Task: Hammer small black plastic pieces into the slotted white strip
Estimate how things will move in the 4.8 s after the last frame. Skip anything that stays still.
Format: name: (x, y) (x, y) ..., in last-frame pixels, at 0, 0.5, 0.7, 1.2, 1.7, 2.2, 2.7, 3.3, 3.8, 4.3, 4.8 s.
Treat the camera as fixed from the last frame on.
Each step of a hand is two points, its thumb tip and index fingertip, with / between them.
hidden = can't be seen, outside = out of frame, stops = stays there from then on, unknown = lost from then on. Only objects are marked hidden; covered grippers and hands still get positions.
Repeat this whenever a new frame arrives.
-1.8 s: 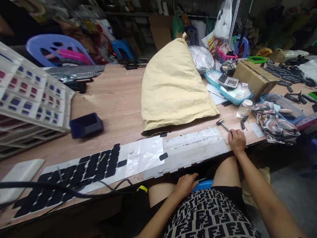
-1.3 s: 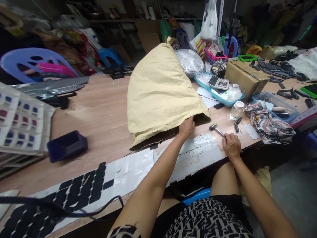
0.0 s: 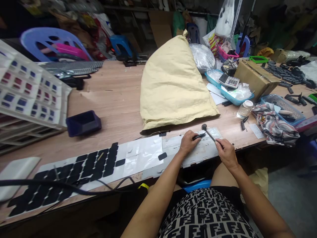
small metal hammer: (210, 134) (204, 139) (206, 137) (226, 127) (226, 127) (226, 128) (226, 128) (226, 128) (226, 128) (229, 128) (213, 141)
black plastic piece: (200, 136) (196, 136) (197, 136) (205, 173) hidden hidden hidden hidden hidden hidden hidden
black plastic piece: hidden hidden hidden hidden hidden hidden hidden hidden (191, 132) (200, 138) (201, 140)
left hand: (200, 138)/(199, 136) (199, 137)/(198, 136) (200, 137)/(198, 136) (204, 176)/(204, 172) (206, 147)/(207, 147) (207, 112)/(205, 112) unknown
right hand: (217, 142)/(214, 140) (212, 146)/(209, 143) (214, 143)/(212, 141) (231, 134)/(232, 132) (231, 135)/(232, 132) (230, 135)/(231, 133) (231, 135)/(231, 133) (231, 135)/(231, 133) (231, 135)/(231, 133) (232, 137)/(230, 135) (220, 150)/(218, 147)

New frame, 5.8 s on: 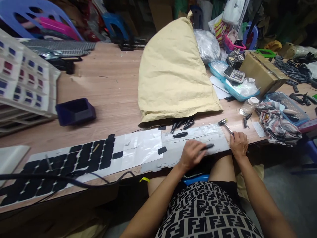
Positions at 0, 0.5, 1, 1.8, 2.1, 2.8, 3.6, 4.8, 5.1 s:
small metal hammer: (227, 128) (227, 127) (227, 127) (216, 134) (215, 136) (228, 124) (228, 123) (213, 131) (211, 133)
black plastic piece: (208, 147) (201, 174) hidden hidden hidden hidden hidden hidden hidden
black plastic piece: (180, 135) (180, 135) (186, 136) (204, 133) (203, 132) (205, 132) hidden hidden hidden
black plastic piece: (189, 125) (189, 125) (189, 125) (189, 125) (189, 125) (189, 125) (189, 125) (203, 130) (201, 130)
left hand: (205, 151)/(207, 148) (198, 171)/(201, 169) (185, 137)/(184, 135) (203, 134)/(202, 133) (203, 134)/(202, 132) (203, 135)/(202, 134) (200, 155)/(201, 153) (202, 132)/(203, 130) (202, 132)/(203, 130)
right hand: (232, 135)/(233, 133) (232, 135)/(233, 132) (232, 135)/(232, 133) (223, 143)/(219, 141) (221, 144)/(218, 142) (233, 131)/(233, 130) (232, 131)/(233, 130) (221, 140)/(218, 138) (218, 141)/(215, 139)

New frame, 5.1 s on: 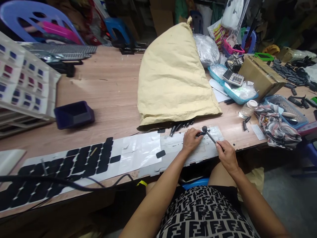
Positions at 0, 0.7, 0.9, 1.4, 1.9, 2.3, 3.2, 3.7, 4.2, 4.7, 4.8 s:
small metal hammer: (210, 136) (227, 126) (226, 126) (227, 126) (226, 126) (226, 127) (213, 136) (218, 129) (225, 126) stops
black plastic piece: (200, 134) (205, 133) (210, 162) hidden hidden hidden hidden hidden hidden hidden hidden
black plastic piece: (172, 131) (172, 131) (172, 131) (172, 131) (174, 136) (201, 134) (201, 133) (201, 133) (209, 158) hidden hidden
left hand: (202, 136)/(202, 133) (202, 136)/(203, 134) (202, 163)/(205, 158) (193, 166)/(197, 164) (174, 139)/(173, 138) (199, 137)/(199, 134) (201, 135)/(201, 132) (201, 135)/(201, 132) (206, 155)/(206, 151) (197, 176)/(198, 171) (200, 162)/(200, 159)
right hand: (217, 145)/(214, 143) (231, 134)/(232, 132) (231, 134)/(232, 132) (231, 134)/(232, 132) (231, 134)/(232, 132) (231, 134)/(231, 132) (218, 143)/(216, 141) (224, 137)/(222, 135) (229, 133)/(230, 131) stops

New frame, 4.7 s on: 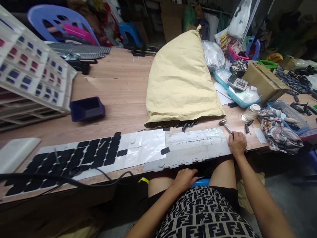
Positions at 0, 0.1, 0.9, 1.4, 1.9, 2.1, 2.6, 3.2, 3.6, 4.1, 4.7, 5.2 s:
small metal hammer: (227, 128) (227, 127) (227, 128) (221, 131) (214, 137) (211, 138) (225, 129) (225, 129) (225, 129) (221, 132) (210, 137) (228, 128)
black plastic piece: (184, 127) (184, 127) (203, 134) (205, 132) (204, 133) (205, 133) (207, 135) hidden hidden hidden hidden hidden
black plastic piece: hidden hidden (184, 126) (184, 126) (184, 126) (184, 126) (184, 126) (184, 126) (184, 127) (202, 133) (200, 133) (203, 133)
left hand: (198, 175)/(199, 171) (202, 161)/(202, 159) (200, 136)/(200, 134) (202, 135)/(203, 133) (203, 135)/(204, 133) (203, 135)/(204, 134) (205, 140)/(206, 138) (198, 164)/(200, 158) (183, 129)/(182, 128) (200, 135)/(201, 132) stops
right hand: (232, 135)/(232, 133) (232, 135)/(232, 133) (231, 135)/(232, 133) (226, 139)/(223, 137) (220, 145)/(217, 141) (218, 145)/(215, 142) (230, 136)/(230, 134) (229, 136)/(230, 134) (229, 136)/(230, 134) (226, 139)/(224, 137) (216, 144)/(213, 142) (233, 135)/(232, 134)

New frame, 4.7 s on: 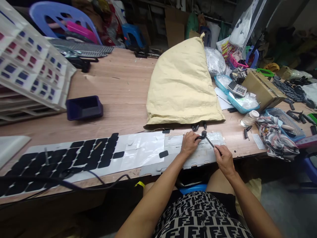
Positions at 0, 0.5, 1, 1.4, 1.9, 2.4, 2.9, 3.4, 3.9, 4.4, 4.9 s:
small metal hammer: (210, 141) (227, 133) (227, 133) (226, 133) (226, 134) (218, 136) (208, 141) (226, 133) stops
black plastic piece: (200, 138) (202, 137) (197, 175) hidden hidden hidden hidden hidden hidden hidden hidden
black plastic piece: (197, 128) (197, 128) (197, 128) (197, 128) (191, 136) (201, 138) (199, 139) (201, 139) (203, 181) hidden hidden
black plastic piece: (194, 128) (194, 128) (194, 128) (194, 128) (194, 128) (194, 128) (194, 128) (194, 128) (194, 128) (194, 128) (199, 133)
left hand: (200, 139)/(201, 137) (200, 139)/(201, 136) (191, 179)/(196, 175) (195, 141)/(196, 141) (191, 138)/(190, 138) (199, 140)/(199, 138) (199, 141)/(200, 138) (199, 140)/(200, 138) (198, 180)/(202, 176) (201, 157)/(203, 155) (196, 136)/(195, 135)
right hand: (215, 149)/(212, 147) (231, 140)/(231, 139) (231, 141)/(231, 139) (231, 141)/(231, 139) (231, 141)/(231, 139) (223, 145)/(220, 142) (214, 150)/(211, 147) (230, 140)/(230, 138) stops

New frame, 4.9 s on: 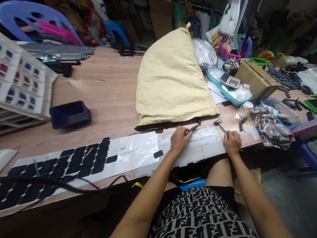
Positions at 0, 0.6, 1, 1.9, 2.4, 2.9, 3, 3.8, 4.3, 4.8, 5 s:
small metal hammer: (222, 128) (208, 136) (205, 137) (223, 128) (223, 129) (222, 129) (223, 129) (207, 137) (211, 133) (224, 126) (224, 125)
black plastic piece: (192, 129) (196, 135) (194, 134) (200, 150) hidden hidden hidden hidden hidden hidden hidden
black plastic piece: (199, 122) (199, 122) (199, 122) (199, 122) (199, 122) (198, 120) (200, 124) (197, 134) (198, 133) (201, 148) (198, 175)
left hand: (191, 132)/(190, 132) (193, 137)/(193, 135) (194, 136)/(194, 135) (197, 154)/(198, 150) (193, 178)/(195, 171) (200, 123)/(198, 123) (199, 127)/(197, 127) (196, 136)/(196, 134) (196, 136)/(196, 134) (198, 153)/(199, 150) (194, 176)/(195, 173)
right hand: (227, 134)/(227, 132) (214, 143)/(211, 140) (211, 144)/(208, 141) (227, 135)/(228, 132) (227, 135)/(227, 133) (227, 136)/(227, 133) (227, 136)/(227, 134) (213, 143)/(210, 142) (216, 139)/(215, 136) (228, 133)/(228, 131) (228, 133)/(228, 131)

